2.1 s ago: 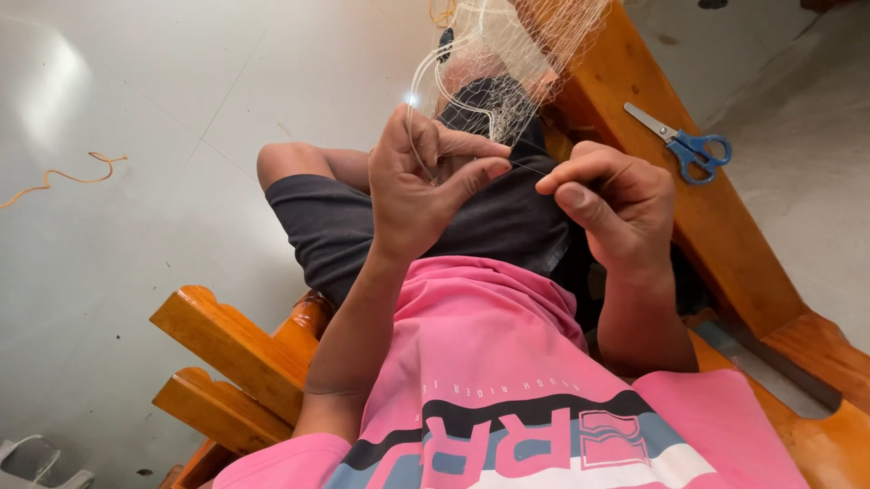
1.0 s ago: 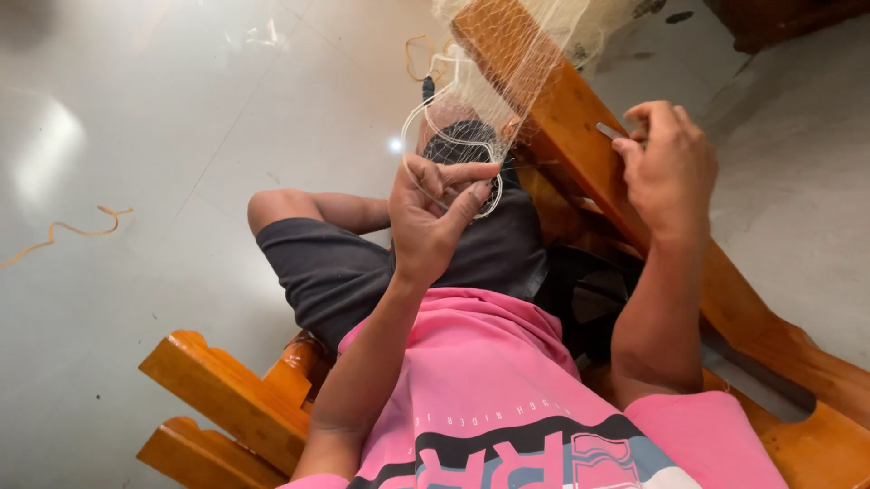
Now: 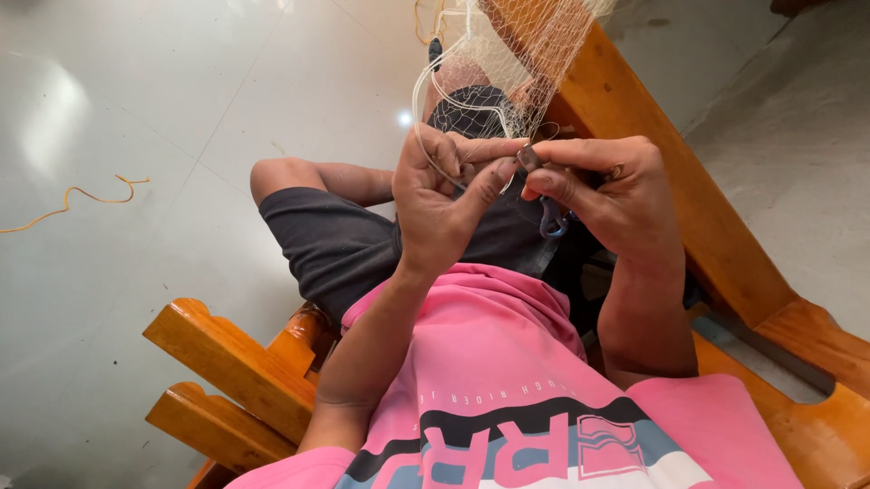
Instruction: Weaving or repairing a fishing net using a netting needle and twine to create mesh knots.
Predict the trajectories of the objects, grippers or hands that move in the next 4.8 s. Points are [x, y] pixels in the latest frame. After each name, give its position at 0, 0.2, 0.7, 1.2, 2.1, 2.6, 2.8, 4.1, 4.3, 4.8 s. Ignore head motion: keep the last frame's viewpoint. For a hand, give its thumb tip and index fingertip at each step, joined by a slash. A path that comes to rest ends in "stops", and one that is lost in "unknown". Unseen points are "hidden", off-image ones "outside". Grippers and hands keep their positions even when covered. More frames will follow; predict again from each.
blue-handled scissors: [544, 190] [547, 186] [525, 176] [528, 167] [648, 110] [640, 123] [656, 153] stops
pale fishing net with white edge cord: [500, 79] [499, 79] [480, 88] [485, 86] [452, 77] [452, 56] [458, 51] [521, 92] [523, 47] [510, 44]
thin wooden netting needle: [614, 173] [607, 176] [603, 167] [587, 168] hidden hidden hidden hidden [564, 258] [564, 251]
left hand: [517, 163]/[460, 172] [514, 161]/[458, 173] [467, 154]/[437, 173] [476, 165]/[437, 178] [372, 116]/[383, 126] [358, 102]/[378, 118] [374, 101]/[395, 116] [429, 152]/[517, 151] [449, 66]/[509, 76] [353, 49]/outside
right hand: [520, 179]/[524, 158] [524, 169]/[524, 155] [504, 169]/[519, 159] [502, 170]/[507, 141] [634, 100]/[627, 94] [623, 119]/[633, 95] [560, 164]/[570, 162] [488, 242]/[496, 234] [506, 250]/[510, 245] [547, 214]/[573, 197]

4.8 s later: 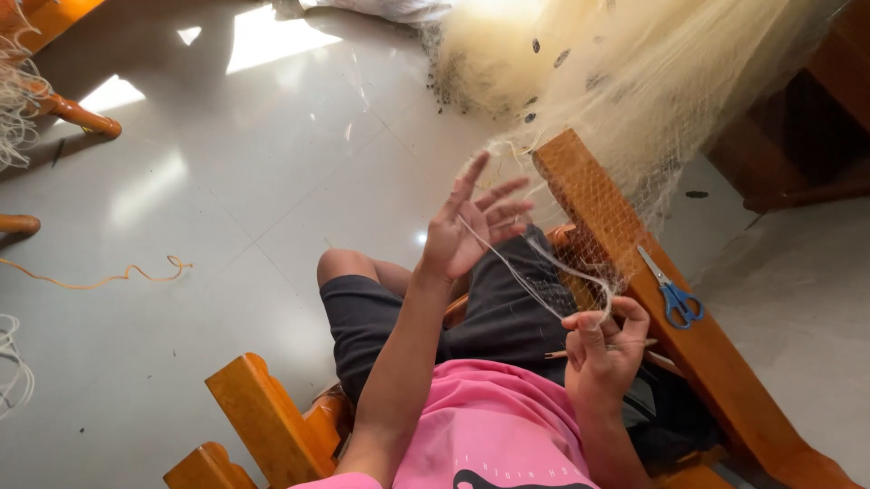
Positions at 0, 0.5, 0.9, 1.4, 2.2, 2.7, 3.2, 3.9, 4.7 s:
pale fishing net with white edge cord: [571, 197] [537, 194] [528, 193] [501, 209] [489, 212] [464, 203] [473, 204] [499, 213] [477, 225]
thin wooden netting needle: [601, 348] [595, 316] [591, 317] [589, 311] [591, 305] hidden hidden hidden [503, 302]
left hand: [464, 183]/[491, 158] [406, 183]/[416, 147] [393, 192]/[387, 153] [429, 250]/[369, 198] [419, 253]/[371, 205] [431, 271]/[380, 225] [435, 265]/[409, 231] [466, 264]/[475, 261] [450, 287]/[434, 276]
right hand: [589, 316]/[608, 306] [588, 281]/[601, 282] [580, 285]/[593, 284] [580, 280]/[591, 282] [582, 272]/[592, 275] [436, 294]/[437, 265] [453, 262]/[446, 272] [498, 286]/[492, 296] [468, 286]/[461, 291]

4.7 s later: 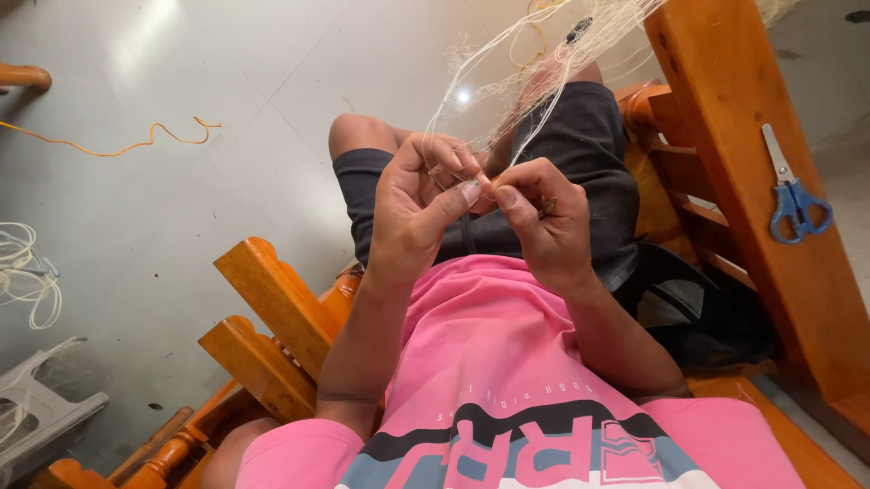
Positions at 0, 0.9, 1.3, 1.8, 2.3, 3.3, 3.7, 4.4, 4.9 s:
blue-handled scissors: [790, 187] [790, 187] [790, 187] [790, 187] [703, 179] [508, 264] [510, 259] [512, 252] [517, 259]
pale fishing net with white edge cord: [523, 88] [507, 90] [508, 94] [480, 97] [477, 93] [503, 104] stops
thin wooden netting needle: [546, 208] [561, 191] [558, 198] [666, 199] [773, 200] [567, 240] [570, 239] [574, 235] [574, 230]
left hand: [475, 183]/[454, 165] [474, 190]/[453, 159] [476, 194]/[446, 161] [467, 196]/[432, 171] [467, 194]/[432, 166] [483, 210]/[452, 185] [485, 209]/[456, 188] [487, 206]/[457, 186] [489, 214]/[463, 189]
right hand: [500, 183]/[489, 188] [507, 181]/[500, 180] [505, 185]/[499, 180] [787, 167]/[833, 162] [705, 174]/[704, 155] [496, 255]/[494, 251] [500, 247]/[492, 237] [501, 253]/[506, 242] [501, 248]/[496, 239]

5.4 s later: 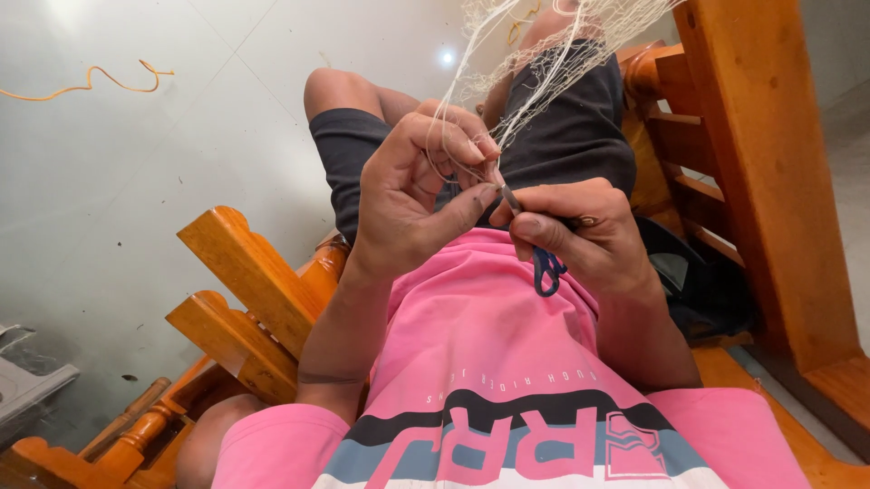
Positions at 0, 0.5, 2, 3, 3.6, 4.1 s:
blue-handled scissors: [533, 242] [764, 157] [540, 190] [554, 224] [519, 249] [534, 230]
pale fishing net with white edge cord: [523, 68] [488, 37] [565, 30] [589, 86] [549, 79] [549, 77]
thin wooden netting needle: [578, 221] hidden hidden [603, 210] [590, 219] [576, 228]
left hand: [496, 187]/[469, 159] [448, 160]/[409, 113] [443, 124]/[438, 71] [519, 160]/[525, 166] [483, 142]/[486, 156] [489, 147]/[493, 154]
right hand: [516, 217]/[502, 219] [770, 119]/[775, 118] [558, 136]/[539, 129] [559, 182]/[547, 175] [506, 228]/[489, 212] [519, 219]/[515, 212]

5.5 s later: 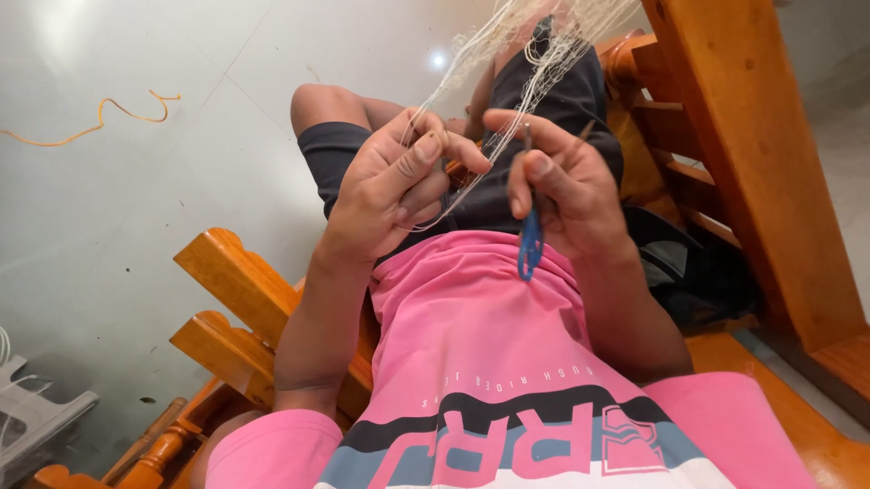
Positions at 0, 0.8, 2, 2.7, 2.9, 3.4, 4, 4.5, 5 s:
blue-handled scissors: [529, 211] [539, 247] [559, 212] [517, 174] [515, 175] [519, 173] [785, 182] [788, 147] [703, 152]
pale fishing net with white edge cord: [517, 68] [567, 116] [523, 115] [517, 100] [514, 101] [515, 102] [482, 111] [496, 85] [550, 34]
thin wooden netting needle: [574, 143] [590, 214] [587, 209] [531, 215] [529, 218] [530, 219] hidden hidden hidden
left hand: [436, 134]/[440, 140] [532, 180]/[539, 181] [481, 159]/[482, 165] [482, 161]/[482, 168] [480, 160]/[480, 166] [479, 161]/[480, 164] [449, 136]/[449, 148] [456, 113]/[458, 121] [450, 76]/[476, 86]
right hand: [529, 156]/[500, 132] [553, 200]/[538, 195] [534, 192]/[536, 184] [514, 176]/[518, 161] [513, 174]/[517, 163] [520, 174]/[519, 163] [769, 122]/[779, 111] [731, 118]/[750, 109] [538, 151]/[536, 140]

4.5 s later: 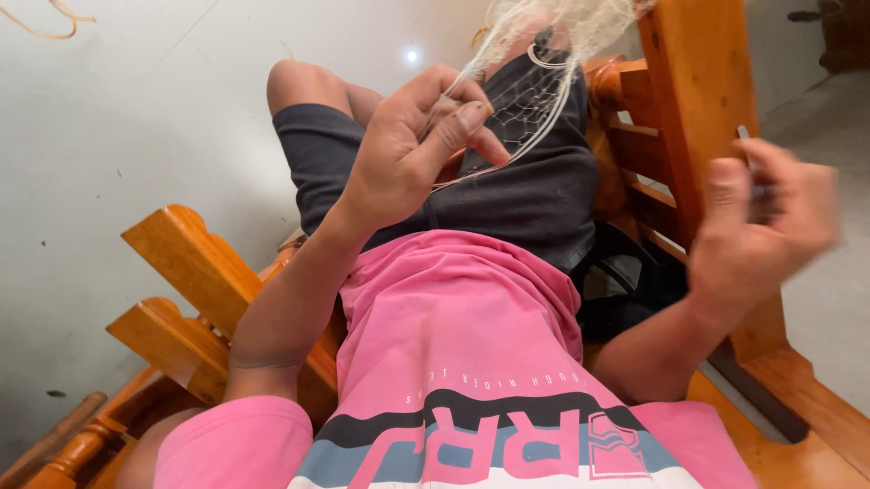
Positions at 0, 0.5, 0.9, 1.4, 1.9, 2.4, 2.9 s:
blue-handled scissors: [752, 179] [678, 176] [628, 174] stops
pale fishing net with white edge cord: [523, 88] [565, 45] [551, 0] [532, 40] [551, 55] [513, 35] [518, 55]
thin wooden netting needle: hidden hidden hidden [613, 202] [630, 200] [670, 184] [576, 166]
left hand: [481, 111]/[478, 119] [466, 72]/[489, 86] outside [367, 23]/[345, 16] [389, 57]/[375, 50] [402, 78]/[385, 77] [419, 101]/[394, 99]
right hand: [721, 148]/[735, 142] [538, 158]/[537, 147] [543, 189]/[545, 186] [603, 177]/[615, 176] [623, 167]/[633, 164] [637, 135]/[659, 115] [553, 136]/[534, 134]

